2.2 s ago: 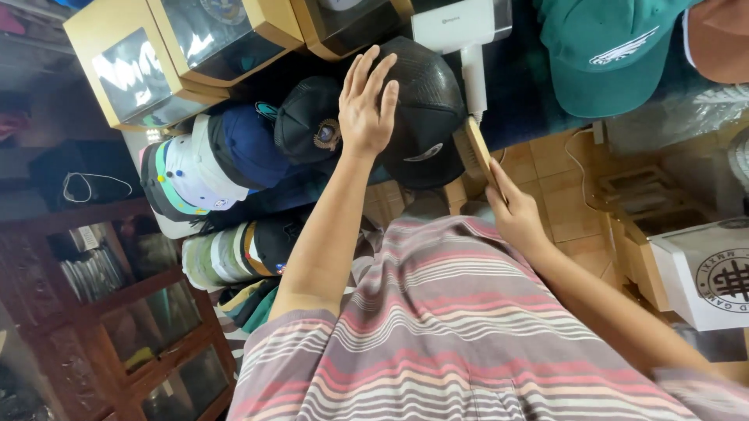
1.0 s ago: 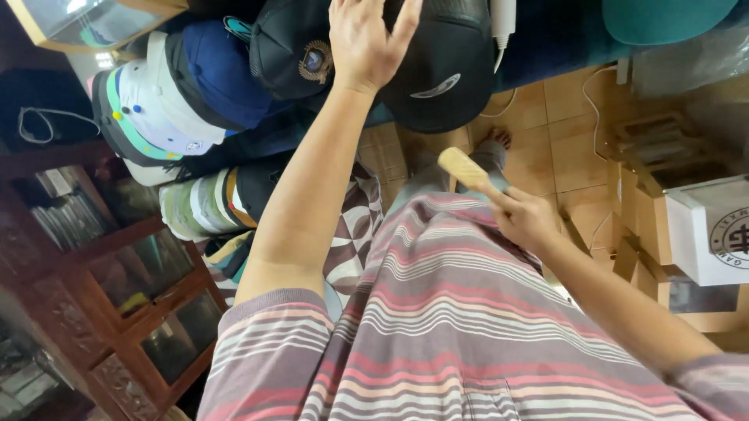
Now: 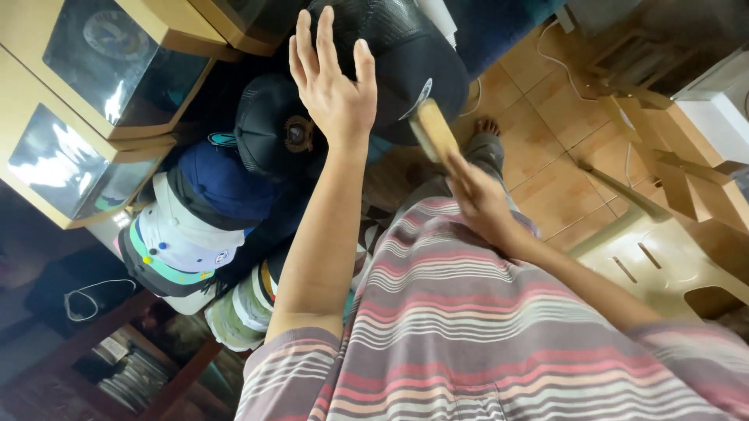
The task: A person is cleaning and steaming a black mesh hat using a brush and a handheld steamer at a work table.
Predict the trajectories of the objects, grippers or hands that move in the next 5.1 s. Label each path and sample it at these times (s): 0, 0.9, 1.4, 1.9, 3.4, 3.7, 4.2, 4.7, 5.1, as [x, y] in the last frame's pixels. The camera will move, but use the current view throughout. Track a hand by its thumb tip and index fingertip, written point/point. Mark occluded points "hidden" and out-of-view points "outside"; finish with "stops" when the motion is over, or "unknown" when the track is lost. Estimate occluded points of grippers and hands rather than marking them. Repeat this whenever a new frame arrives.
wooden brush: [438, 134] outside [388, 77] outside [385, 141] [535, 102] outside outside outside
white handheld steamer: [438, 16] [438, 16] [438, 16] [438, 16] [438, 16] [438, 16] [438, 16] [438, 16] outside
black mesh cap: [404, 64] [388, 55] [382, 41] [379, 69] [381, 61] [382, 62] [380, 70] [397, 64] [389, 67]
left hand: [356, 42]/[329, 13] [346, 48]/[318, 20] [311, 69]/[307, 32] [303, 96]/[296, 61] [328, 89]/[300, 61] [327, 96]/[298, 68] [358, 134]/[325, 114] [432, 124]/[426, 125] [388, 141]/[375, 135]
right hand: [452, 182]/[451, 154] [462, 41]/outside [431, 113]/[412, 104] outside [422, 159]/[416, 158] [530, 149]/[541, 114] [487, 21]/[492, 33] [463, 4]/outside [431, 11]/outside

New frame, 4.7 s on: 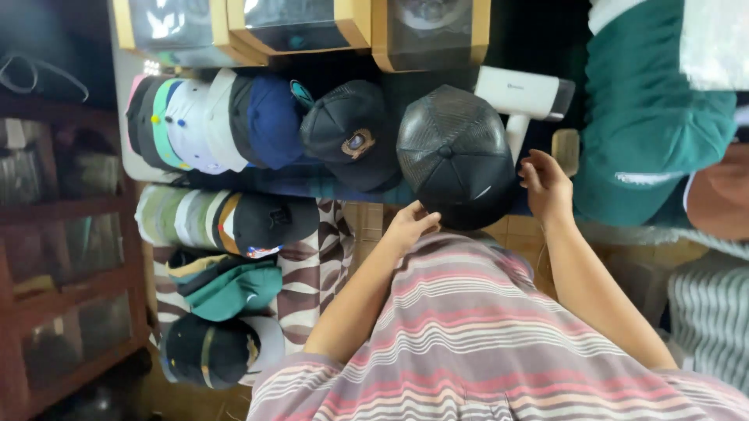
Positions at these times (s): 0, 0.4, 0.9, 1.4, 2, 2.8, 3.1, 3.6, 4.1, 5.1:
white handheld steamer: [522, 98] [527, 94] [563, 120] [553, 164] [494, 88] [322, 136] [306, 178] [316, 139] [371, 70] [475, 20]
black mesh cap: [456, 156] [451, 154] [446, 159] [445, 163] [444, 163] [450, 164] [446, 170] [442, 160] [446, 164] [447, 154]
left hand: [443, 213]/[439, 209] [407, 199]/[402, 186] [420, 199]/[402, 176] [417, 203]/[404, 180] [414, 204]/[397, 176] stops
right hand: [526, 166]/[531, 153] [505, 146]/[521, 133] [535, 159]/[563, 143] [538, 218]/[575, 186] [519, 145]/[543, 81] [371, 124]/[358, 104] [342, 156]/[340, 150] [347, 112]/[346, 106] [425, 64]/[413, 47] [527, 44]/[536, 33]

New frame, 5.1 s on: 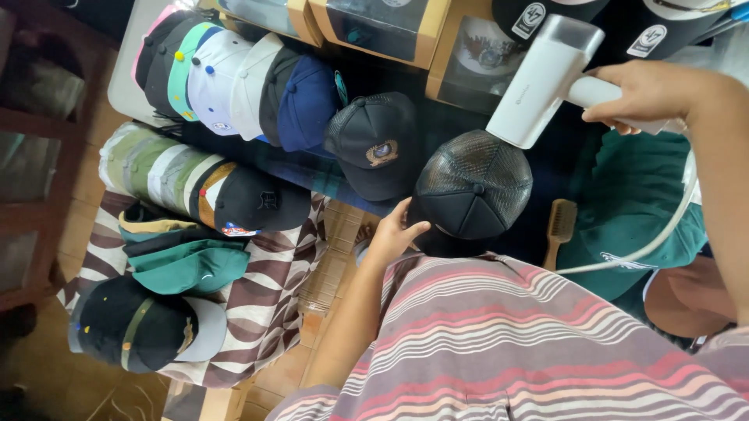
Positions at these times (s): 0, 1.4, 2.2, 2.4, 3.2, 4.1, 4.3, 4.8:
white handheld steamer: [548, 82] [562, 261] [485, 287] [443, 278] [427, 279] [548, 251] [567, 229] [585, 182]
black mesh cap: [472, 191] [463, 190] [466, 188] [469, 192] [465, 187] [449, 193] stops
left hand: [429, 223]/[415, 197] [428, 221]/[408, 206] [420, 223]/[409, 207] [418, 225]/[411, 210] [407, 217]/[410, 225] [412, 231]/[409, 224] [414, 229]/[410, 220] [430, 224]/[402, 205]
right hand: [584, 119]/[591, 112] [525, 288]/[539, 276] [452, 306]/[469, 317] [417, 315]/[440, 298] [402, 319]/[412, 292] [521, 278]/[526, 274] [541, 262]/[544, 252] [578, 233]/[573, 225]

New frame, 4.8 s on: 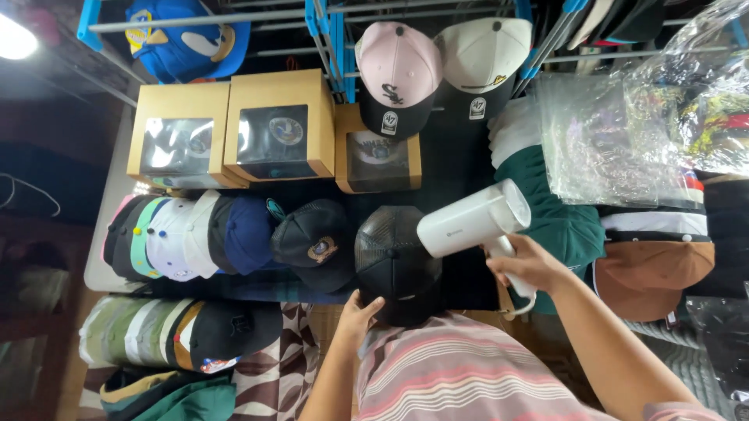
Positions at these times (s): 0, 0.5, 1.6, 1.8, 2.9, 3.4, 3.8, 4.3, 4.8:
white handheld steamer: [475, 222] [430, 210] [435, 195] [482, 222] [404, 345] [429, 346] [501, 280] [465, 203] [466, 201]
left hand: [382, 298]/[359, 289] [385, 299]/[375, 296] [384, 308]/[378, 308] [380, 308]/[376, 308] [369, 294]/[366, 282] [372, 296]/[374, 286] [374, 294]/[374, 285] [366, 299]/[363, 291] [358, 268]/[346, 247]
right hand: [487, 264]/[485, 258] [460, 247]/[465, 238] [451, 238]/[460, 227] [487, 266]/[490, 258] [397, 382]/[405, 379] [423, 382]/[434, 385] [484, 309]/[489, 305] [460, 227]/[457, 226] [466, 255]/[464, 234]

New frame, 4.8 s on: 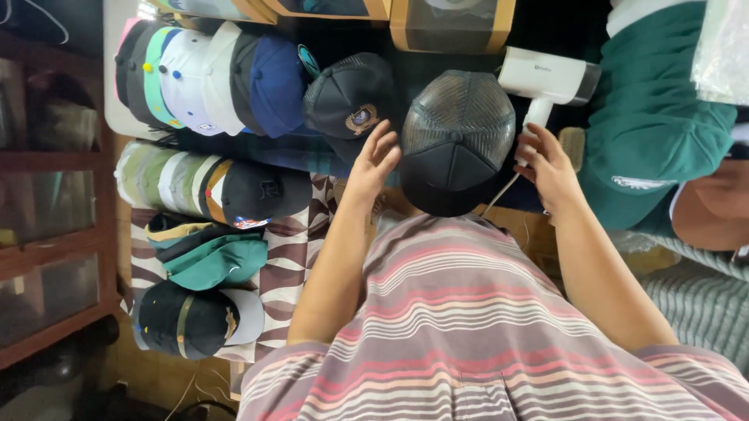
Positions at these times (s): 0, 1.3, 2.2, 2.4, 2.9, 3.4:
black mesh cap: [458, 141] [459, 133] [487, 138] stops
left hand: [398, 149]/[385, 122] [401, 121]/[405, 97] [393, 121]/[400, 102] [452, 115]/[459, 98] [600, 131]/[606, 121] outside
right hand: [528, 151]/[532, 124] [521, 120]/[527, 102] [573, 132]/[587, 103] outside outside unknown

